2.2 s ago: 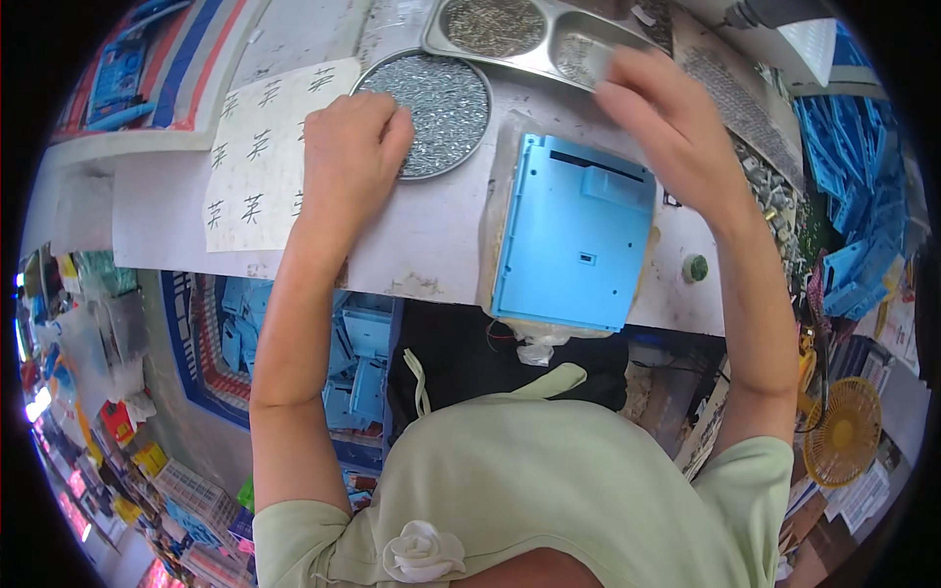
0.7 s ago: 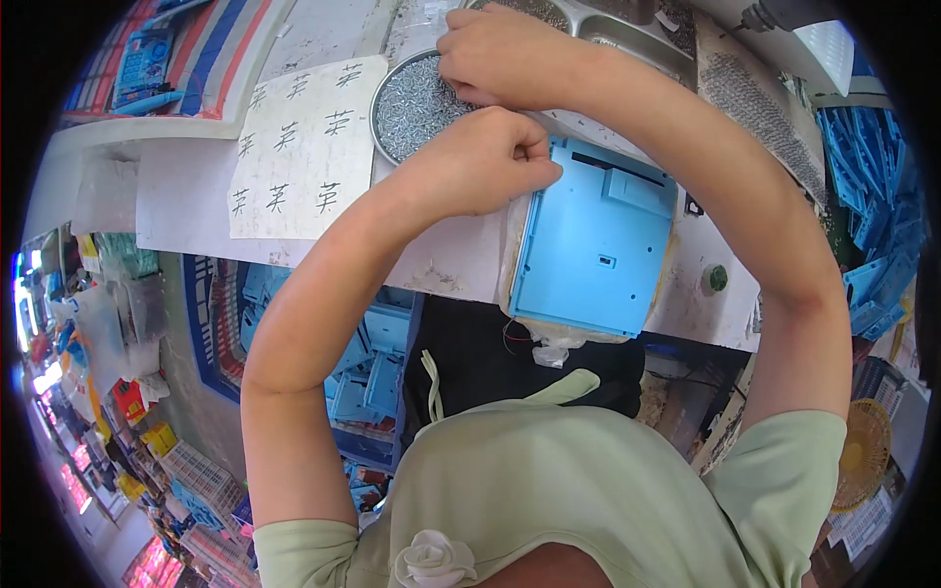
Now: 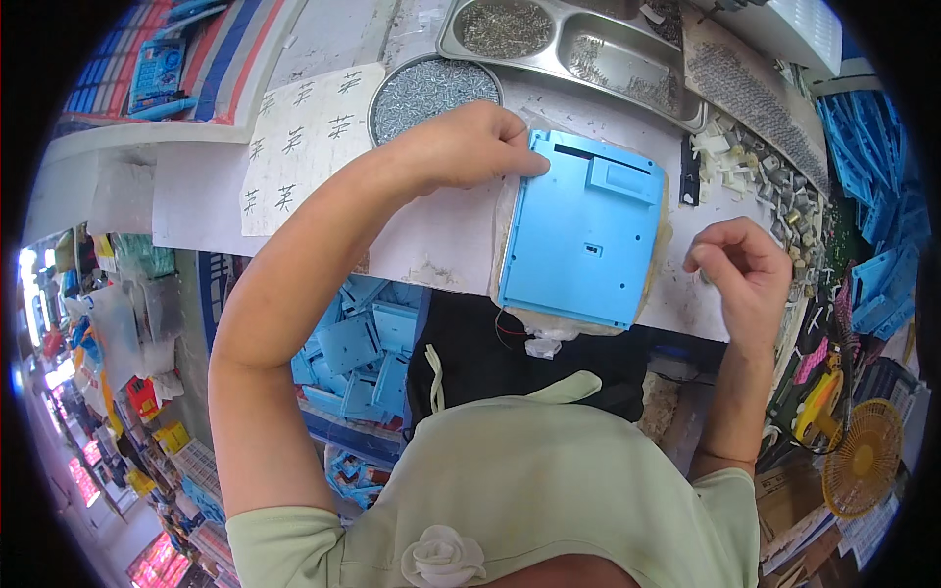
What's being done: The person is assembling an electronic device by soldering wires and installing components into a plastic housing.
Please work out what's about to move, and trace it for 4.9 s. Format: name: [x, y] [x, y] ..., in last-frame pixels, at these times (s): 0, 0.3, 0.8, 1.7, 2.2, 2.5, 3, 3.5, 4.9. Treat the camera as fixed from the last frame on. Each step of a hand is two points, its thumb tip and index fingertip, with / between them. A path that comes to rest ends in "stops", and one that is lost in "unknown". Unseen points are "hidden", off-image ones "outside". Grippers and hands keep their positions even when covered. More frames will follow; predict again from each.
grey electric screwdriver: hidden hidden hidden hidden hidden [880, 404] [857, 363] [793, 424] [831, 205]
left hand: [544, 171]/[505, 174] [496, 126]/[466, 128] [484, 156]/[483, 143] [429, 133]/[425, 123] [443, 138]/[443, 137] [595, 286]/[608, 283] [609, 298]/[619, 288] [579, 276]/[583, 267] [579, 285]/[590, 269]
right hand: [693, 248]/[698, 240] [633, 237]/[649, 238] [634, 253]/[641, 231] [797, 56]/[789, 31] outside [869, 455]/[899, 386] [867, 436]/[882, 361] [703, 415]/[728, 371] [776, 179]/[775, 168]

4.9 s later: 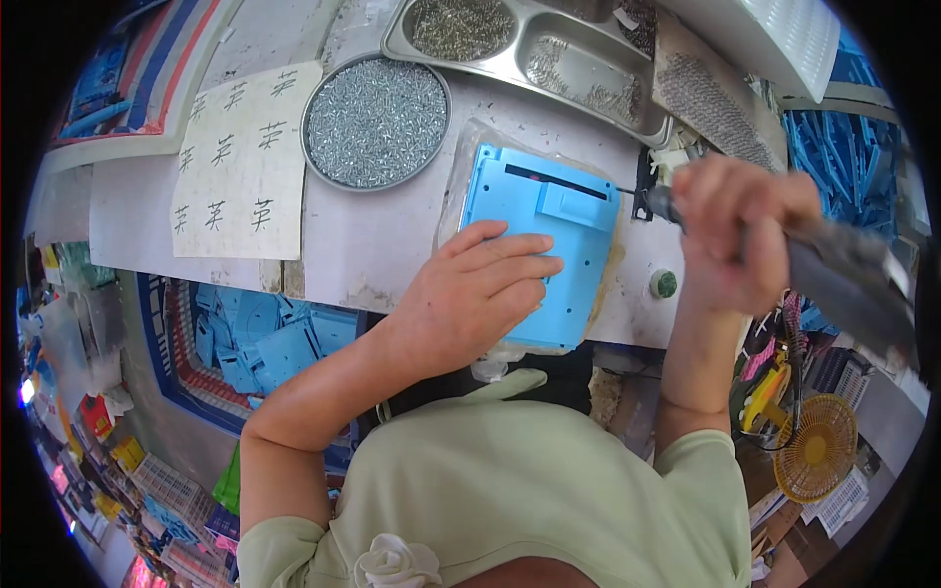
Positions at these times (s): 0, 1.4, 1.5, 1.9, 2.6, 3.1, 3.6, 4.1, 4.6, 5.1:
grey electric screwdriver: [801, 257] [711, 432] [706, 418] [683, 99] [685, 157] [642, 264] [549, 386] [504, 393] [507, 507] [456, 528]
left hand: [524, 309]/[537, 295] [497, 288]/[495, 284] [493, 286]/[491, 280] [382, 137]/[376, 126] [394, 159]/[387, 157] [474, 226]/[468, 219] [431, 191]/[420, 163] [395, 135]/[385, 134] [461, 322]/[447, 309] [459, 345]/[454, 280]
right hand: [754, 244]/[749, 219] [732, 533]/[721, 384] [733, 519]/[717, 369] [586, 76]/[563, 52] [532, 123]/[559, 122] [640, 279]/[558, 158] [558, 435]/[546, 268] [415, 360]/[446, 312] [581, 538]/[546, 426] [508, 536]/[500, 431]

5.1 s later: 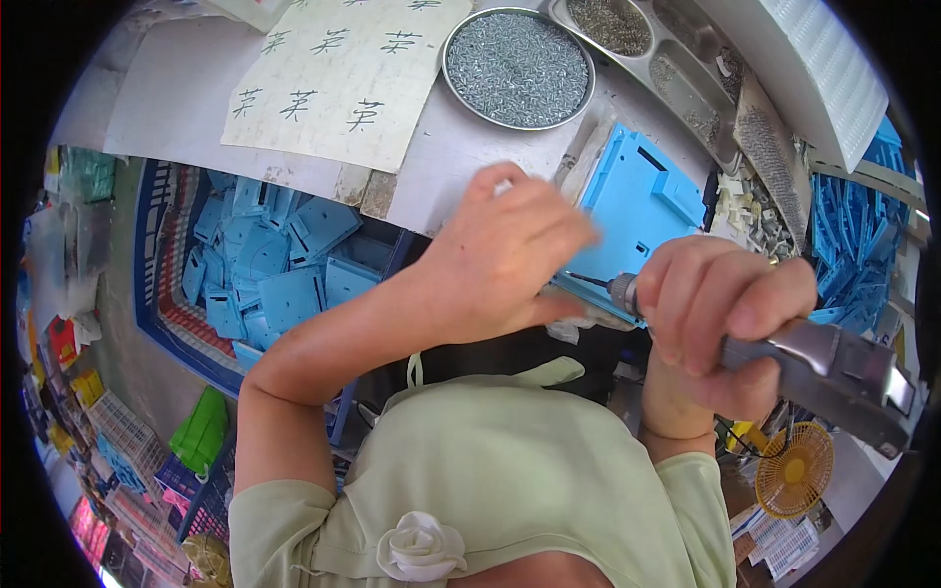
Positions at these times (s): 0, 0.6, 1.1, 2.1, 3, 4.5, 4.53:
closed blue plastic housing: [629, 228] [629, 228] [629, 228] [259, 297] hidden hidden hidden
grey electric screwdriver: [794, 360] [801, 397] [828, 322] [878, 322] hidden hidden hidden
left hand: [557, 297]/[593, 226] [573, 223]/[636, 194] [620, 269]/[648, 255] [248, 310]/[247, 316] unknown
right hand: [755, 411]/[744, 322] [719, 392]/[739, 343] [782, 272]/[788, 261] [854, 290]/[848, 257] [873, 330]/[890, 302] [665, 230]/[676, 228] [665, 231]/[674, 228]

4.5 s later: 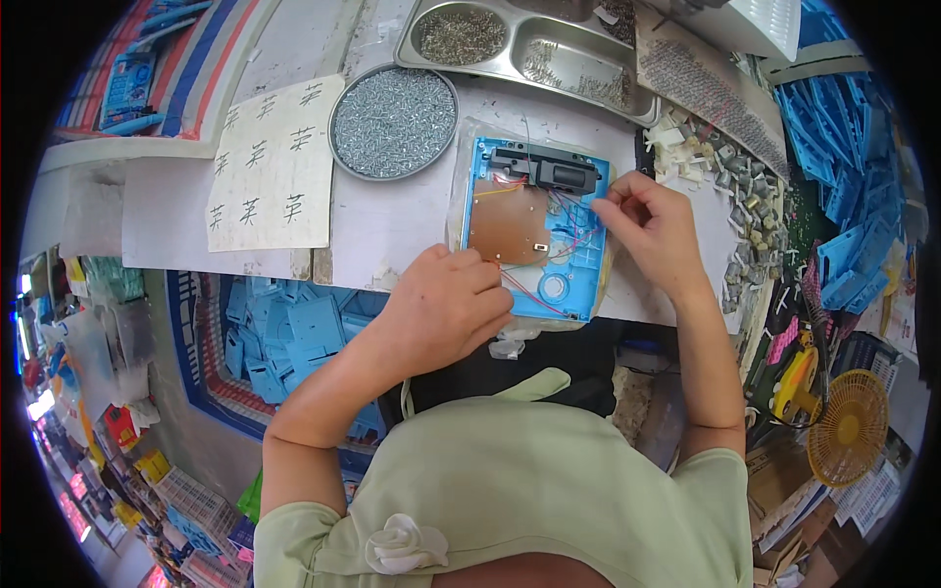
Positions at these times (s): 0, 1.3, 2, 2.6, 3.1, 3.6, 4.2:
small round black speaker: hidden hidden hidden hidden hidden outside [554, 286]
left hand: [500, 320]/[497, 310] [547, 302]/[546, 284] [448, 315]/[437, 317] [462, 323]/[468, 310] [466, 331]/[470, 318] [467, 323]/[471, 308] [461, 321]/[471, 303]
right hand: [593, 213]/[607, 205] [582, 225]/[593, 220] [493, 323]/[490, 292] [625, 249]/[630, 220] unknown

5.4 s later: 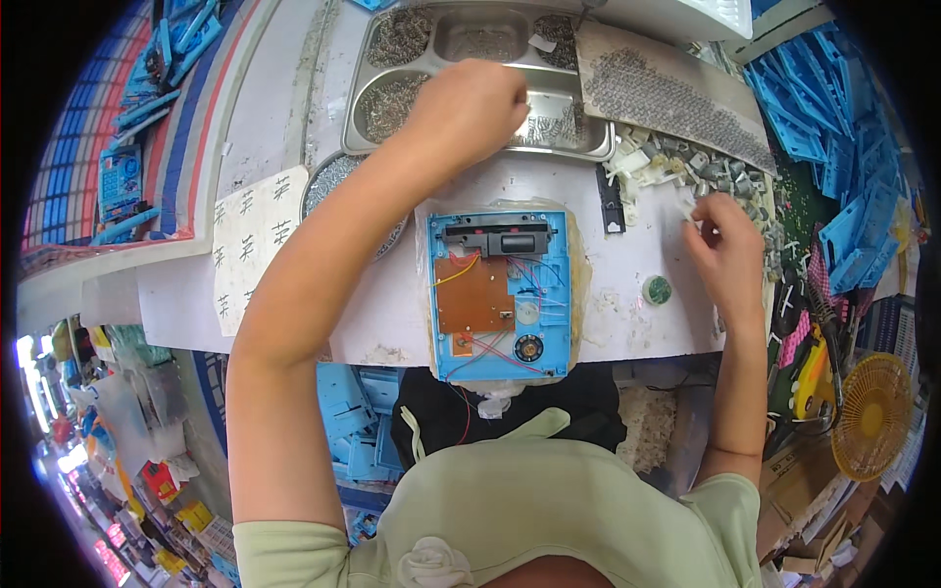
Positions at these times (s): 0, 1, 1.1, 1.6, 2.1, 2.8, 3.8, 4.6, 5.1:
white plastic slider piece: hidden [573, 133] [590, 139] [659, 269] [544, 410] [623, 376] [542, 309] stops
left hand: [513, 114]/[509, 103] [527, 100]/[503, 92] [522, 90]/[502, 84] [541, 201]/[554, 201] [528, 403]/[549, 384] [543, 306]/[544, 290] [505, 292]/[505, 287] stops
right hand: [690, 227]/[699, 221] [574, 137]/[582, 138] [586, 137]/[594, 141] [634, 266]/[638, 237] [572, 426]/[559, 414] [631, 400]/[628, 361] [579, 325]/[567, 302] [570, 343]/[555, 315] [572, 329]/[568, 301]

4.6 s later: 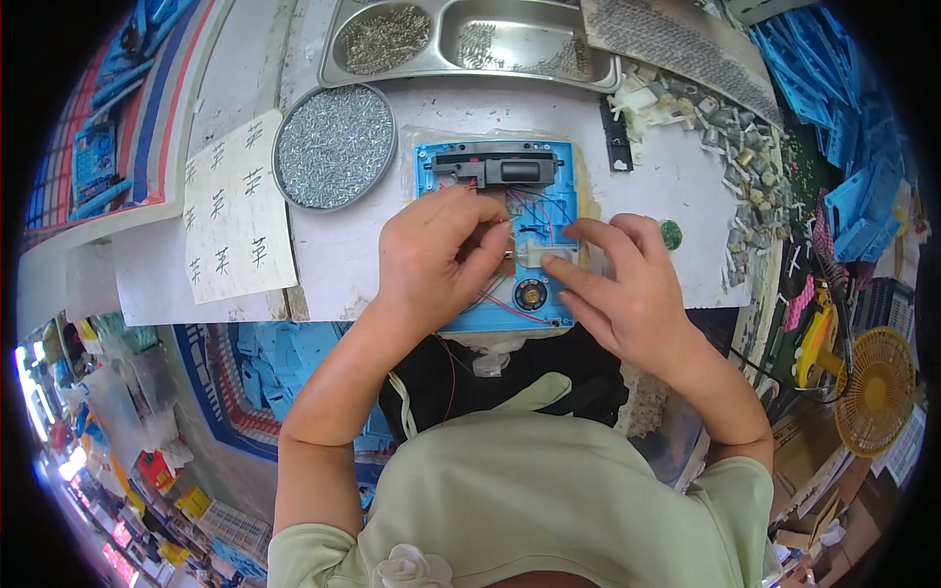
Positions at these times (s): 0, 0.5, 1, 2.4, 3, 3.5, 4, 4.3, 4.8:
small grey motor: hidden hidden [736, 170] [694, 232] [676, 236] [579, 291] [584, 311] [575, 318] [567, 322]
left hand: [499, 230]/[496, 222] [501, 231]/[499, 222] [501, 255]/[505, 249] [753, 114]/[750, 99] [566, 316]/[579, 300] [556, 322]/[561, 271] [546, 314]/[556, 303] [537, 326]/[539, 313] [537, 329]/[533, 316]
right hand: [575, 292]/[560, 259] [576, 277]/[573, 244] [726, 165]/[734, 165] [694, 255]/[693, 218] [679, 258]/[668, 216] [585, 321]/[565, 253] [577, 312]/[585, 228] [573, 335]/[579, 286] [571, 333]/[578, 321]

